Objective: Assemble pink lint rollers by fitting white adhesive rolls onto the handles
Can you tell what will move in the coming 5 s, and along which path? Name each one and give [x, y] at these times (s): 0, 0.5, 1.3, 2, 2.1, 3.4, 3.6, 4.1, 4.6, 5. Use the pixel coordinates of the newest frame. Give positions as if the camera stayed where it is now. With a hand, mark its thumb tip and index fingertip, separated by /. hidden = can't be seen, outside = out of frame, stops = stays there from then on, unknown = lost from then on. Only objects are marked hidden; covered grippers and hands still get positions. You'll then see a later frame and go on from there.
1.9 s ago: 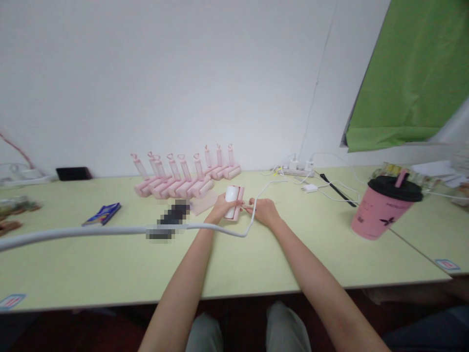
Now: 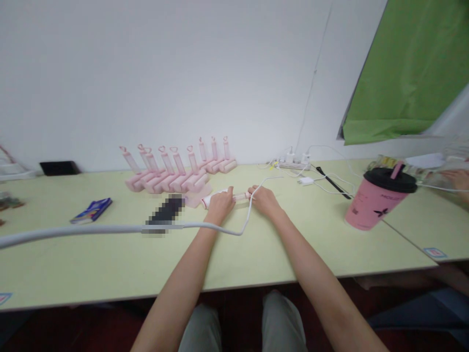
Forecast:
white adhesive roll: [210, 199] [210, 199] [210, 199] [210, 199] [211, 199] [236, 192] [232, 196] stops
clear pink roller handle: [240, 198] [243, 202] [234, 196] [240, 194] [244, 194] [284, 185] stops
pink heart-shaped handle tip: hidden hidden [255, 196] [296, 189] stops
left hand: [233, 200]/[232, 189] [237, 203]/[234, 205] [228, 198]/[226, 202] [236, 197]/[236, 193] [239, 196]/[240, 191] [236, 199]/[235, 188] [240, 202]/[243, 189] [244, 204]/[246, 192] [244, 204]/[249, 193] [245, 206]/[254, 196]
right hand: [250, 197]/[248, 196] [250, 200]/[252, 202] [253, 196]/[255, 200] [253, 194]/[252, 184] [241, 199]/[238, 189] [245, 191]/[243, 183] [242, 198]/[239, 191] [243, 201]/[240, 194] [246, 200]/[240, 198] [250, 201]/[242, 198]

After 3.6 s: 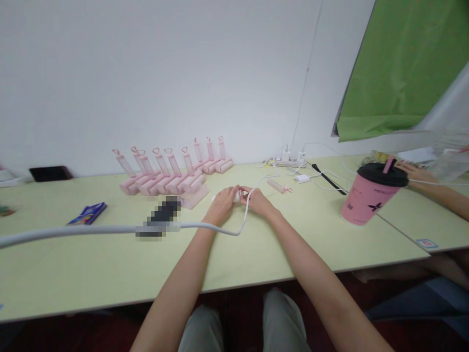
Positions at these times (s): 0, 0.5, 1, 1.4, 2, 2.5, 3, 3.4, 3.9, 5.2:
pink U-shaped roller bracket: [241, 196] hidden hidden hidden [248, 199] [260, 182] [257, 187] stops
round pink end cap: hidden hidden hidden hidden hidden hidden hidden [244, 199] [251, 197] [254, 194]
left hand: [238, 202]/[240, 189] [241, 203]/[243, 191] [241, 204]/[246, 192] [243, 206]/[251, 195] [226, 185]/[215, 174] [238, 202]/[235, 188] [241, 205]/[240, 196] [241, 206]/[239, 197] [234, 211]/[229, 193] [206, 187]/[212, 183]
right hand: [239, 198]/[236, 191] [240, 201]/[237, 194] [243, 200]/[237, 198] [247, 201]/[240, 198] [254, 193]/[251, 194] [255, 186]/[252, 181] [243, 199]/[238, 198] [246, 200]/[243, 192] [252, 199]/[249, 193] [260, 186]/[257, 184]

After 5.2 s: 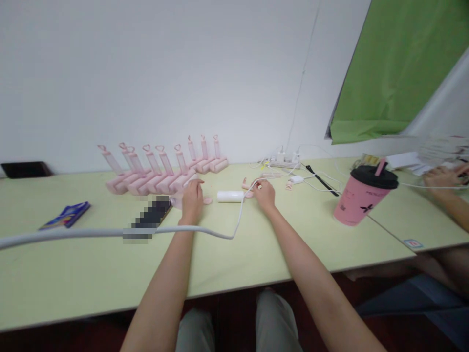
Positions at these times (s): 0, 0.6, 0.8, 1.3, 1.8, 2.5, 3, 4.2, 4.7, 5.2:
white adhesive roll: [230, 197] [230, 197] [230, 197] [233, 197] [234, 192] [233, 191] [233, 193] [226, 195] [225, 195] [234, 186]
round pink end cap: [248, 194] [248, 194] [248, 194] [247, 196] [247, 190] [238, 180] [236, 186] hidden hidden hidden
left hand: [199, 187]/[205, 183] [168, 186]/[174, 183] [171, 185]/[177, 182] [235, 206]/[237, 189] [237, 199]/[237, 182] [237, 199]/[229, 179] [237, 199]/[235, 184] [225, 189]/[231, 193] unknown
right hand: [254, 186]/[251, 184] [258, 187]/[256, 184] [252, 189]/[253, 186] [247, 197]/[249, 194] [246, 193]/[246, 187] [240, 182]/[240, 174] [237, 187]/[233, 182] [234, 190]/[228, 188] [232, 191]/[232, 190] [241, 184]/[242, 184]

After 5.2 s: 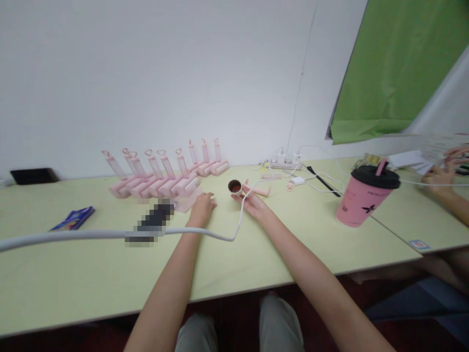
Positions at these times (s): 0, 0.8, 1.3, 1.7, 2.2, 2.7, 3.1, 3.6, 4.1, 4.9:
round pink end cap: hidden [237, 187] [234, 185] [234, 184] [220, 180] [223, 194] [223, 196] stops

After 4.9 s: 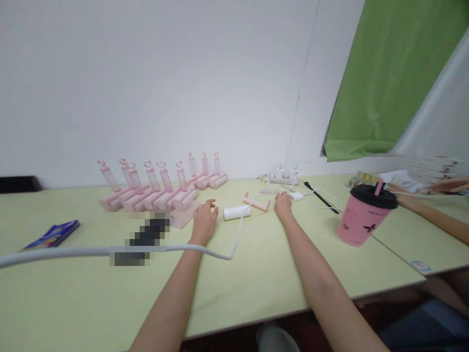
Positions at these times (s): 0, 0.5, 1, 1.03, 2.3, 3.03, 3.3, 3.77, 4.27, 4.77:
clear pink roller handle: [269, 193] [267, 194] [279, 194] [279, 195] [255, 198] [245, 211] [245, 210] [249, 212] [252, 223] [252, 230]
left hand: [217, 208]/[216, 202] [215, 208]/[217, 202] [223, 210]/[227, 204] [225, 211]/[229, 206] [233, 211]/[230, 205] [235, 215]/[234, 209] [237, 217]/[236, 210] [243, 223]/[240, 218] [247, 229]/[246, 225] [250, 233]/[246, 230]
right hand: [280, 200]/[277, 196] [275, 197]/[275, 193] [282, 196]/[284, 194] [282, 196]/[283, 194] [251, 202]/[252, 192] [247, 209]/[242, 205] [248, 215]/[243, 207] unknown

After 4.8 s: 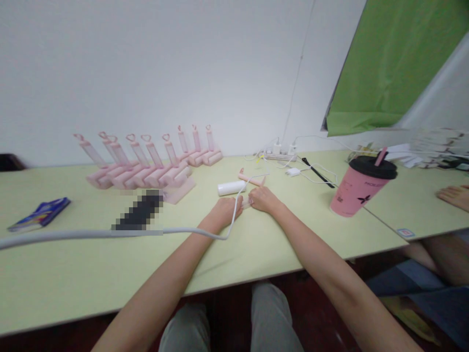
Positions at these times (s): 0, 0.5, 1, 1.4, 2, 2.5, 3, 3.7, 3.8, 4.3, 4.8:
white adhesive roll: [232, 188] [232, 188] [232, 188] [232, 188] [233, 187] [230, 187] [225, 180] [227, 178] [229, 177] [233, 180] [233, 176]
pink U-shaped roller bracket: [251, 180] [251, 180] [251, 180] [251, 180] [251, 180] [251, 180] [250, 177] [239, 188] [234, 190] [235, 198] [235, 198]
clear pink roller handle: [245, 204] [247, 206] [245, 203] [245, 193] [249, 173] [275, 174] [275, 167] stops
round pink end cap: [245, 186] [245, 186] hidden hidden hidden [244, 186] [238, 178] [242, 176] [244, 173] [249, 177] [249, 178]
left hand: [243, 207]/[240, 205] [243, 208]/[241, 205] [243, 207]/[241, 204] [240, 199]/[243, 186] [232, 195]/[225, 174] [222, 192]/[223, 183] [217, 187]/[218, 177] [218, 186]/[220, 174] [220, 185]/[221, 173] [224, 187]/[218, 171] [224, 182]/[221, 170]
right hand: [253, 199]/[253, 201] [253, 200]/[254, 201] [251, 200]/[252, 201] [244, 196]/[240, 186] [259, 180]/[263, 177] [274, 183]/[281, 177] [257, 178]/[257, 178] [251, 188]/[249, 185] [246, 190]/[244, 188] [240, 186]/[245, 165] [244, 184]/[242, 172]

